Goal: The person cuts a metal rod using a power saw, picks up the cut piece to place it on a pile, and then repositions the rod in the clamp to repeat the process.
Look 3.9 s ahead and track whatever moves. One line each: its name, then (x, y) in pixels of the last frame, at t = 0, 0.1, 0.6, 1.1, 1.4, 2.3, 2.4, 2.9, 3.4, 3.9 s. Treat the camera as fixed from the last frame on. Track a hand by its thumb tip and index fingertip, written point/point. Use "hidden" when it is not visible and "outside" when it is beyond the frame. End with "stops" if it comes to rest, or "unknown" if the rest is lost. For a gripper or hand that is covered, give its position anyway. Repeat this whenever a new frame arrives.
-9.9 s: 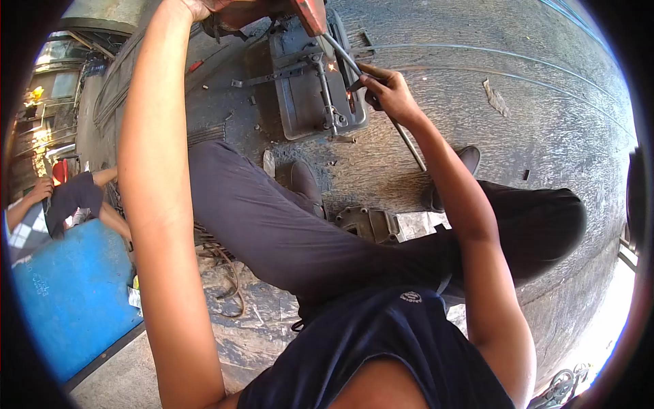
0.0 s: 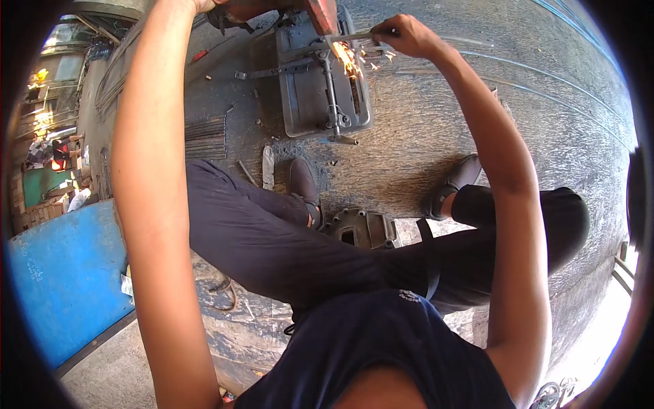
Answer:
short cut metal rod: hidden (405, 42) (546, 6) hidden hidden hidden hidden hidden hidden outside
red chop saw head: hidden (284, 2) outside outside stops

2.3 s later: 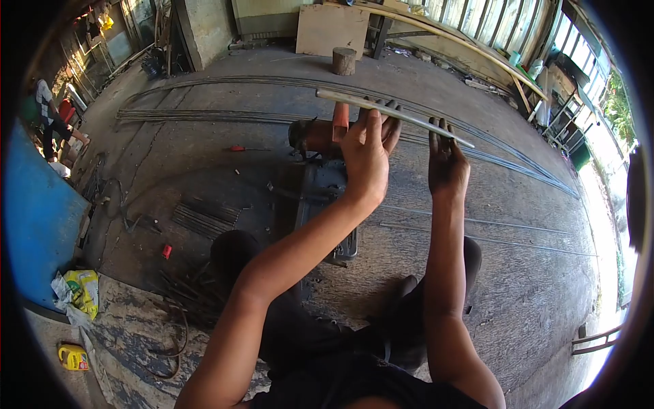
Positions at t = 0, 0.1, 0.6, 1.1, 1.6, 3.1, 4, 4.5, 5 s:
short cut metal rod: (401, 116) (400, 117) (399, 123) (385, 111) (317, 85) (270, 134) (223, 217) (213, 207) (211, 207)
left hand: (378, 113)/(383, 102) (376, 111)/(375, 100) (374, 108)/(374, 97) (336, 92)/(349, 92) (265, 89)/(278, 87) (207, 122)/(213, 118) (167, 216)/(159, 213) (162, 231)/(157, 229) (168, 232)/(161, 232)
right hand: (456, 139)/(447, 125) (456, 138)/(446, 124) (449, 137)/(436, 126) (433, 119)/(422, 107) (322, 82)/(330, 61) (298, 131)/(283, 135) (224, 221)/(226, 216) (209, 216)/(214, 211) (206, 215)/(207, 212)

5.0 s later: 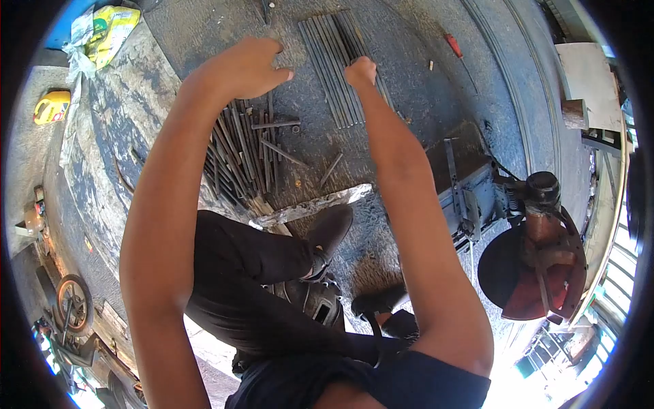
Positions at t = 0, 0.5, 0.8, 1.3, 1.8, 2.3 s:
left hand: (288, 73)/(272, 54) (285, 75)/(271, 51) (286, 74)/(273, 49) (290, 74)/(277, 47) (300, 79)/(288, 51) (373, 81)/(378, 53)
right hand: (351, 67)/(355, 64) (352, 59)/(357, 57) (353, 68)/(359, 62) (347, 66)/(357, 61) (335, 74)/(349, 65) (371, 112)/(389, 96)

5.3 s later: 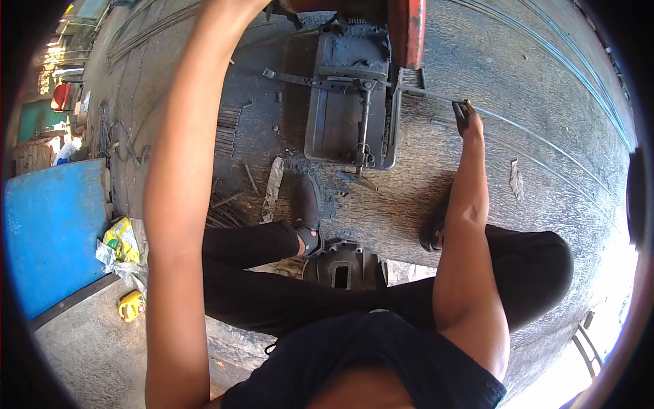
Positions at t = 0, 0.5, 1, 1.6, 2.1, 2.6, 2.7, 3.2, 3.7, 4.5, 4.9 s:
long metal rod: (506, 121) (493, 117) (477, 108) (459, 103) (453, 100) (445, 98) (447, 98) (453, 100) (521, 147) stops
red chop saw head: (373, 15) (362, 7) (362, 7) (362, 7) (362, 7) (362, 7) (362, 7) (362, 7) (362, 7) (366, 14) (369, 19)
metal vise screw handle: (363, 181) (363, 181) (363, 181) (363, 181) (363, 181) (363, 181) (363, 181) (363, 181) (368, 174) (358, 169) (364, 175)
left hand: outside (255, 79)/(250, 81) (257, 77)/(263, 77) (251, 78)/(259, 78) (249, 78)/(256, 77) (245, 77)/(251, 77) (243, 77)/(250, 77) (248, 71)/(249, 71) outside outside outside
right hand: (467, 102)/(464, 102) (454, 96)/(454, 99) (446, 91)/(445, 97) (435, 94)/(431, 94) (420, 89)/(418, 87) (407, 86)/(408, 85) (411, 86)/(409, 86) (425, 88)/(417, 94) (361, 184)/(366, 174) (368, 178)/(368, 176) (364, 176)/(377, 172)

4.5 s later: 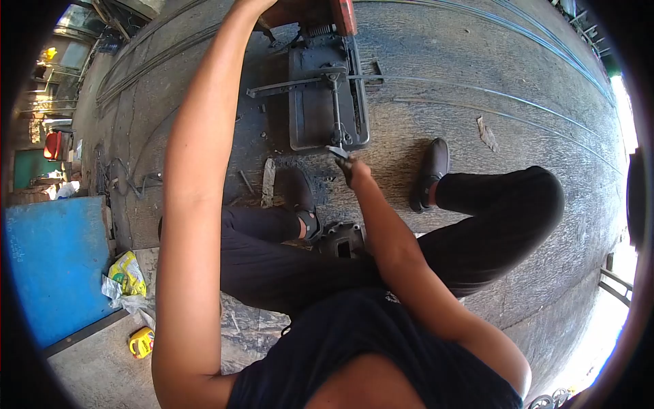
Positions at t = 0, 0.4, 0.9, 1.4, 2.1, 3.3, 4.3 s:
red chop saw head: (312, 12) (314, 14) (313, 14) (313, 11) (313, 13) (307, 25) (307, 25)
left hand: outside outside outside outside outside (339, 146)/(324, 154) (342, 147)/(326, 156)
right hand: (348, 154)/(349, 155) (345, 153)/(356, 149) (343, 158)/(357, 147) (329, 156)/(347, 143) (353, 151)/(353, 152) (345, 153)/(338, 155) (345, 153)/(342, 157)

